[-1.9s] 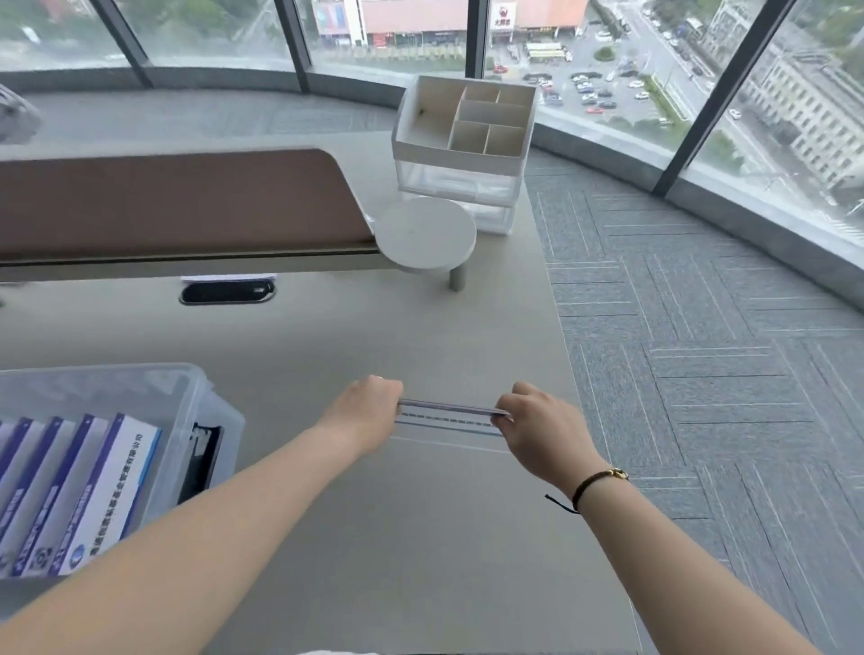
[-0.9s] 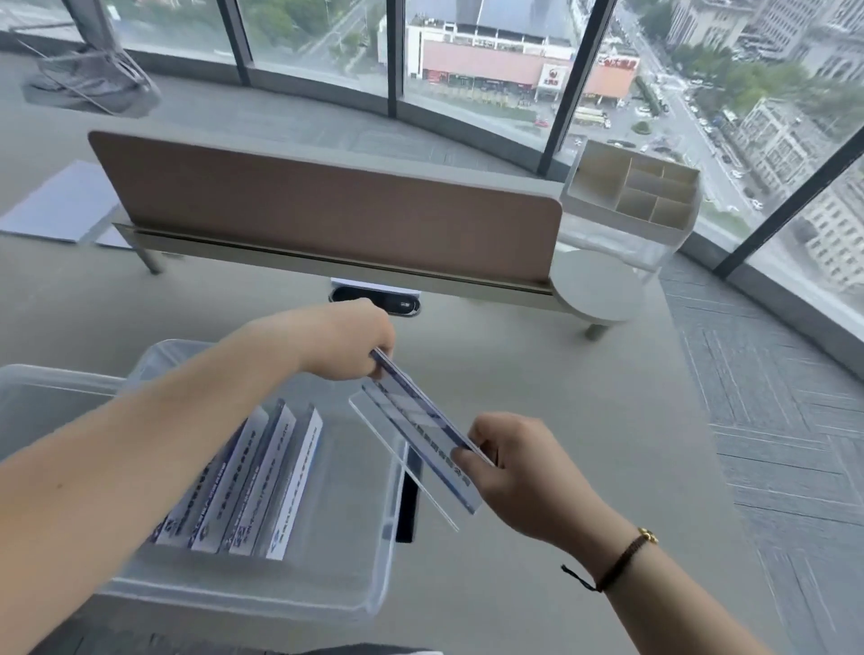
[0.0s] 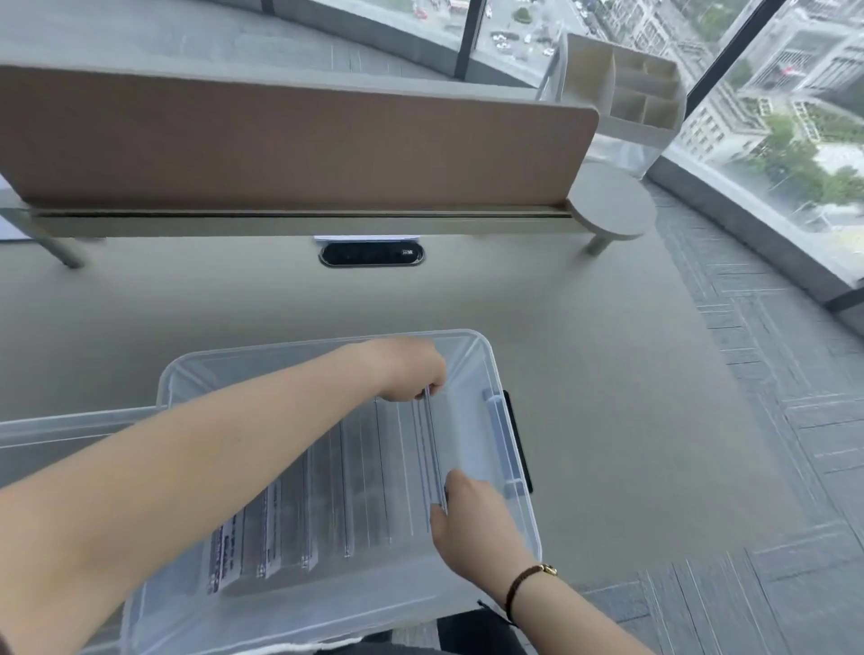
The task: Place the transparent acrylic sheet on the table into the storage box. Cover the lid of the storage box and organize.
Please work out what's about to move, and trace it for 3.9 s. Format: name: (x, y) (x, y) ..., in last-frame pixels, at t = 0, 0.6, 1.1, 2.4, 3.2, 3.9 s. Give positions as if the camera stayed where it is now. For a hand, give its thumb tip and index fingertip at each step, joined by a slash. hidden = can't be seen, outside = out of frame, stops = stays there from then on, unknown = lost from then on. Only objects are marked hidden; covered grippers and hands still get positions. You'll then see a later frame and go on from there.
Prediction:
transparent acrylic sign sheet: (431, 450) (424, 446) (413, 449) (406, 471) stops
clear plastic storage box lid: (61, 466) (61, 466) (61, 466) (61, 466) (61, 466) (41, 554)
left hand: (402, 378)/(420, 391) (411, 378)/(424, 386) (406, 367)/(413, 382) (262, 446)/(266, 423) outside outside
right hand: (441, 499)/(454, 511) (434, 507)/(442, 510) (415, 506)/(420, 511) (328, 471)/(331, 481) outside (102, 418)/(120, 410)

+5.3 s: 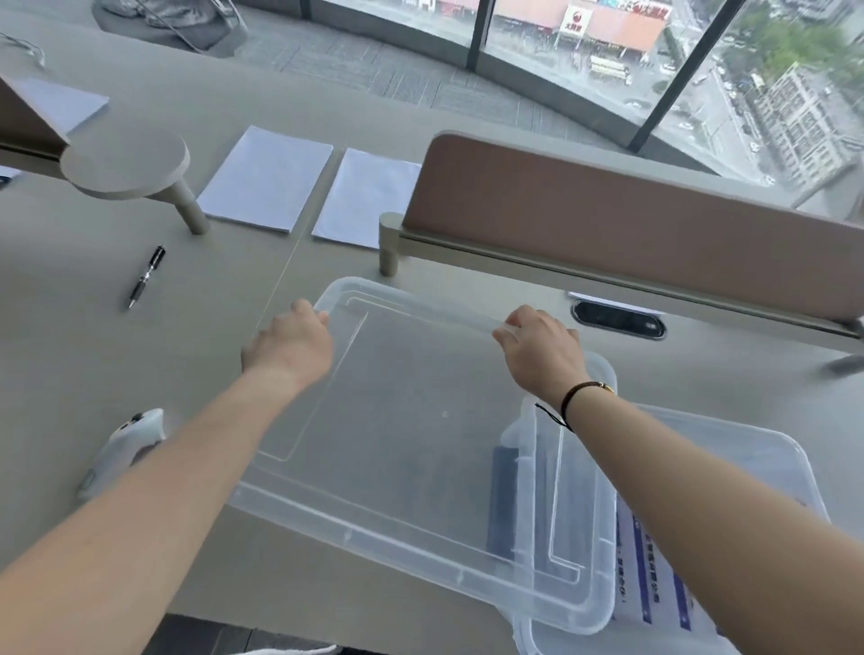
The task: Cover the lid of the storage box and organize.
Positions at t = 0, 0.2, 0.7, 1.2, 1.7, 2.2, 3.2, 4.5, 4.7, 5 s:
clear plastic storage box lid: (425, 452) (517, 485) (670, 541) (652, 541) (652, 535) (634, 497) (634, 497) (654, 505) (653, 504) (646, 502)
left hand: (314, 310)/(303, 320) (404, 348)/(388, 358) (563, 430)/(534, 437) (551, 447)/(513, 460) (547, 441)/(512, 472) (532, 403)/(481, 408) (522, 426)/(488, 439) (641, 465)/(604, 402) (665, 480)/(632, 413) (669, 489)/(628, 416)
right hand: (505, 326)/(511, 324) (588, 361)/(591, 358) (738, 421)/(730, 413) (765, 450)/(754, 421) (810, 501)/(825, 463) (787, 462)/(810, 439) (796, 486)/(796, 514) (717, 483)/(716, 435) (687, 492)/(690, 437) (672, 492)/(677, 440)

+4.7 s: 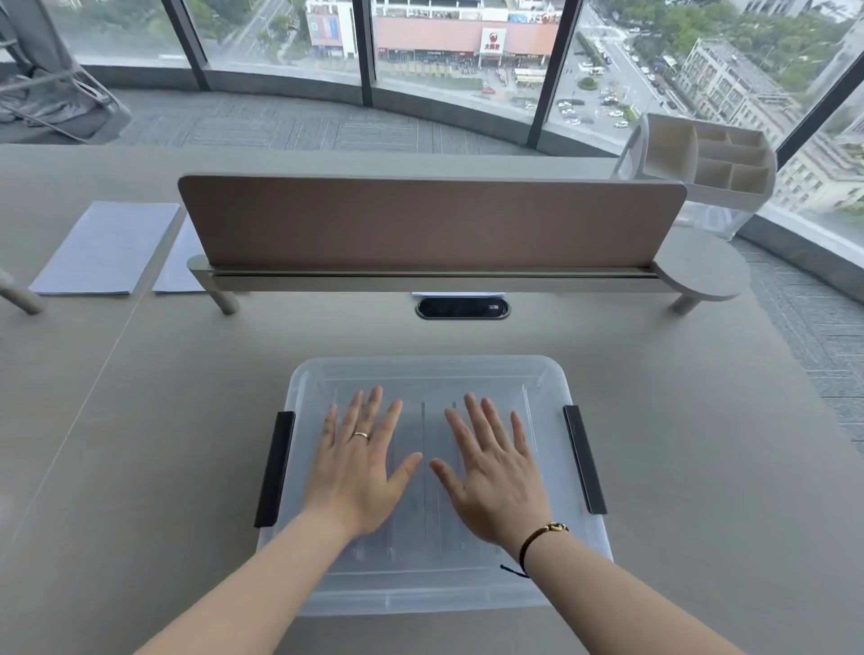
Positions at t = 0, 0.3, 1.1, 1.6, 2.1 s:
left hand: (417, 450)/(394, 394) (425, 458)/(396, 397) (414, 448)/(398, 392) (392, 463)/(382, 411) (394, 466)/(384, 411)
right hand: (435, 457)/(452, 404) (434, 460)/(451, 410) (435, 455)/(449, 404) (472, 478)/(468, 425) (470, 477)/(468, 424)

